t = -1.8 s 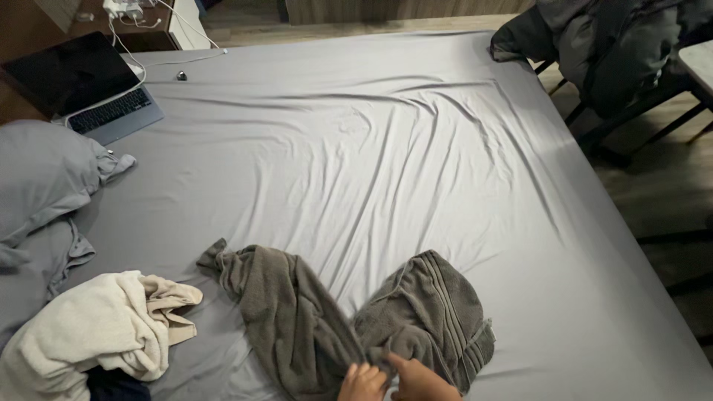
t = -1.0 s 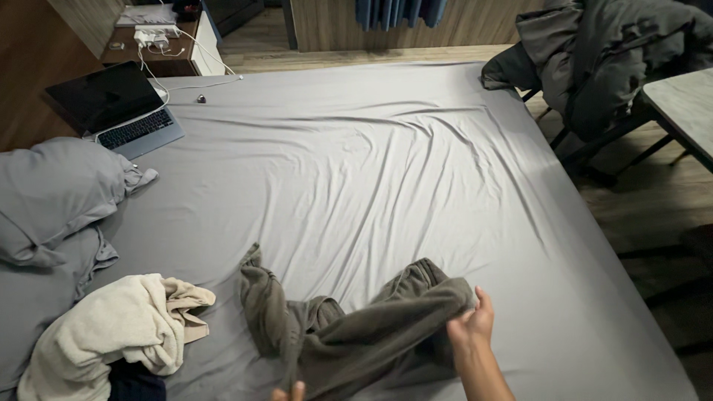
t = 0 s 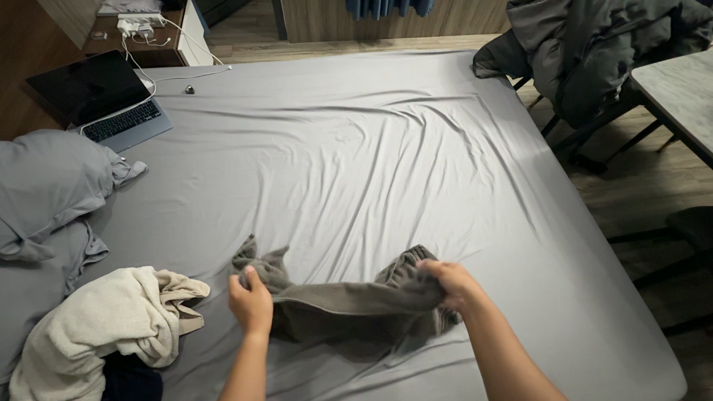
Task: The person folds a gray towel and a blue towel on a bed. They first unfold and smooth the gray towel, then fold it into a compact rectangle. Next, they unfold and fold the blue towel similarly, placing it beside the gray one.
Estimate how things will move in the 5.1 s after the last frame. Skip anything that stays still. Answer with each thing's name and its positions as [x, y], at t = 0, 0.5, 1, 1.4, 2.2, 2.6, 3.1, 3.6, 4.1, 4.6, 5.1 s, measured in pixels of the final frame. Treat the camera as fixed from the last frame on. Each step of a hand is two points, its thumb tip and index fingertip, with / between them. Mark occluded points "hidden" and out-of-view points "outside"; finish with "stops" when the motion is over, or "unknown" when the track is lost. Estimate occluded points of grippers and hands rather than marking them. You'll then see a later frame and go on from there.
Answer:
gray towel: [348, 306] [350, 298] [349, 313] [343, 309] [352, 321] [352, 318] [349, 325] [349, 325] [357, 316] [364, 319] [368, 332]
left hand: [251, 269]/[247, 278] [265, 251]/[259, 248] [264, 245]/[271, 243] [257, 260]/[260, 258] [285, 314]/[280, 312] [276, 324]/[264, 324] [249, 304]/[236, 299] [270, 300]/[272, 305] [353, 304]/[341, 312] [356, 306]/[345, 295] [365, 296]/[364, 286]
right hand: [424, 263]/[421, 268] [437, 250]/[437, 249] [426, 274]/[439, 270] [434, 265]/[429, 258] [434, 319]/[441, 324] [439, 354]/[443, 330] [447, 288]/[440, 295] [429, 305]/[430, 305] [382, 326]/[387, 323] [391, 295]/[383, 272] [386, 290]/[384, 287]

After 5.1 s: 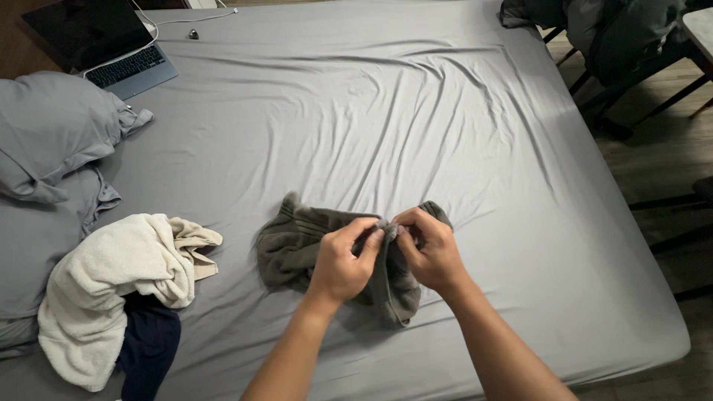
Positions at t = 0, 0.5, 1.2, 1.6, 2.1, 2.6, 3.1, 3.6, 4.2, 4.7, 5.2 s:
gray towel: [381, 265] [373, 273] [363, 272] [323, 261] [289, 265] [307, 267] [314, 254] [338, 213] [347, 235] [341, 247] [338, 206]
left hand: [380, 231]/[378, 222] [382, 235]/[374, 223] [340, 207]/[337, 199] [177, 145]/[176, 145] [78, 156]/[78, 150] [137, 190]/[129, 171] [167, 76]/[147, 45] [297, 46]/[286, 32] [311, 86]/[293, 87] [210, 127]/[194, 117] outside/[5, 108]
right hand: [400, 228]/[397, 225] [384, 236]/[388, 232] [382, 264]/[383, 256] [388, 272]/[380, 271] [380, 305]/[360, 289] [334, 282]/[365, 256] [377, 243]/[380, 235] [312, 282]/[338, 251] [378, 238]/[379, 223] [431, 258]/[427, 245] [534, 165]/[532, 168]

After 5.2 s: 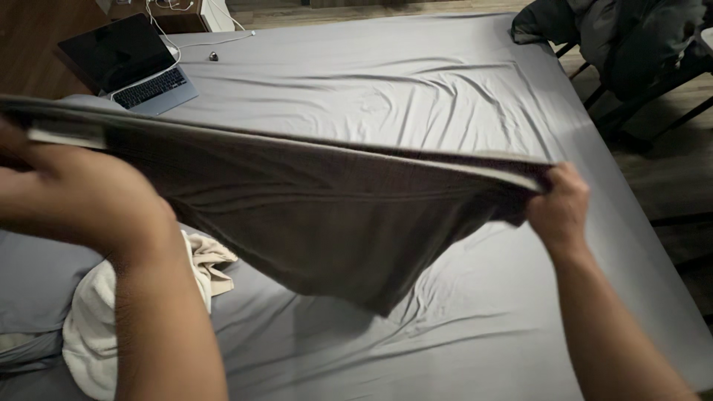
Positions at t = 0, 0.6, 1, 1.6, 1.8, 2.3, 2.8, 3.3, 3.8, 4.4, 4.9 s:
gray towel: [340, 223] [344, 258] [342, 255] [340, 252] [345, 254] [360, 232] [365, 221] [363, 247] [374, 285] [377, 277] [383, 261]
left hand: outside/[36, 134] [173, 173]/[170, 171] [174, 189]/[170, 188] [141, 223]/[144, 214] [135, 228]/[143, 218] [90, 172]/[115, 171] [85, 151]/[98, 158] [161, 220]/[170, 223] [266, 188]/[297, 198] [332, 184]/[352, 195] [276, 170]/[285, 172]
right hand: [540, 183]/[538, 186] [502, 211]/[505, 207] [492, 223]/[488, 212] [547, 206]/[546, 211] [561, 206]/[563, 208] [642, 167]/[633, 169] [646, 134]/[618, 149] [575, 201]/[556, 208] [487, 171]/[465, 178] [429, 179]/[412, 190] [502, 157]/[496, 168]

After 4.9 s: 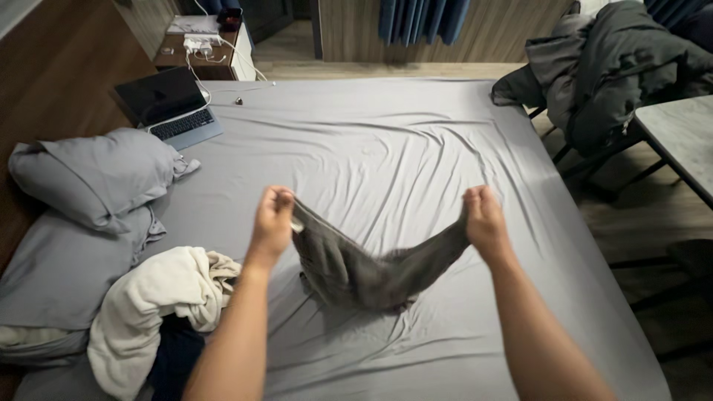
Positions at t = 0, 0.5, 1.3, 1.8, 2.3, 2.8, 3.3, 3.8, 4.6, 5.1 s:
gray towel: [373, 278] [359, 257] [363, 309] [360, 247] [366, 264] [371, 271] [371, 268] [371, 264] [362, 269] [364, 286]
left hand: [286, 196]/[292, 199] [199, 205]/[202, 217] [156, 231]/[167, 232] [253, 174]/[245, 177] [282, 226]/[270, 218] [304, 329]/[293, 337] [335, 328]/[332, 316] [304, 323]/[293, 321] [249, 350]/[244, 348] [251, 396]/[235, 392]
right hand: [472, 192]/[468, 201] [488, 203]/[489, 205] [565, 233]/[573, 222] [454, 170]/[463, 172] [441, 211]/[442, 204] [454, 319]/[473, 321] [462, 328]/[467, 331] [464, 331]/[461, 327] [485, 334]/[491, 340] [488, 366]/[498, 366]

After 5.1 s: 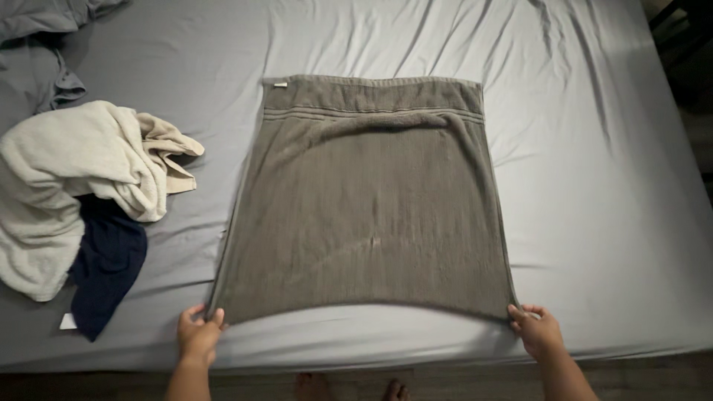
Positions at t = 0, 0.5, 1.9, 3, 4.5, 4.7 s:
gray towel: [368, 198] [370, 222] [368, 218] [362, 179] stops
left hand: [222, 310]/[204, 303] [219, 345]/[191, 338] [214, 306]/[208, 299] [216, 133]/[209, 135] [252, 121]/[244, 124] [263, 124]/[247, 124]
right hand: [509, 304]/[520, 304] [511, 339]/[526, 341] [527, 296]/[528, 288] [507, 141]/[507, 142] [479, 125]/[489, 124] [473, 125]/[487, 125]

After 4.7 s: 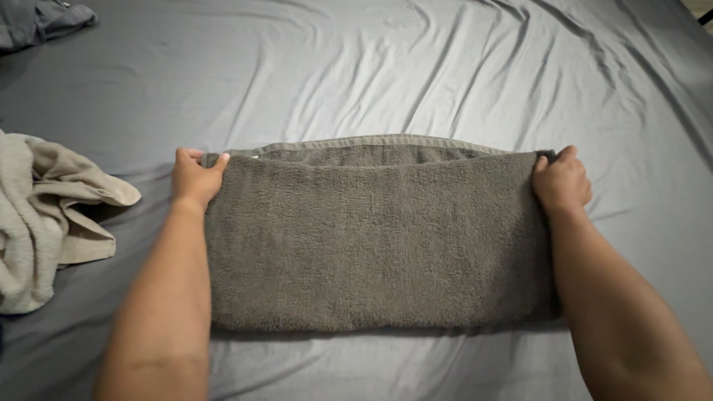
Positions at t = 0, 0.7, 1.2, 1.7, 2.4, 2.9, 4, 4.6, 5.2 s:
gray towel: [379, 239] [376, 236] [383, 230] [386, 236] [378, 234] [372, 223] [363, 219] [365, 226] [340, 226]
left hand: [225, 158]/[200, 158] [214, 235]/[174, 220] [291, 226]/[266, 188] [414, 180]/[401, 155] [223, 162]/[223, 163] [214, 142]/[206, 138] [500, 149]/[479, 130] [477, 151]/[467, 134] [448, 160]/[466, 141]
right hand: [542, 159]/[564, 160] [540, 217]/[585, 204] [546, 230]/[573, 234] [571, 236]/[574, 225] [522, 167]/[522, 160] [529, 136]/[536, 130] [547, 178]/[572, 181] [568, 196]/[554, 163] [470, 177]/[467, 138]

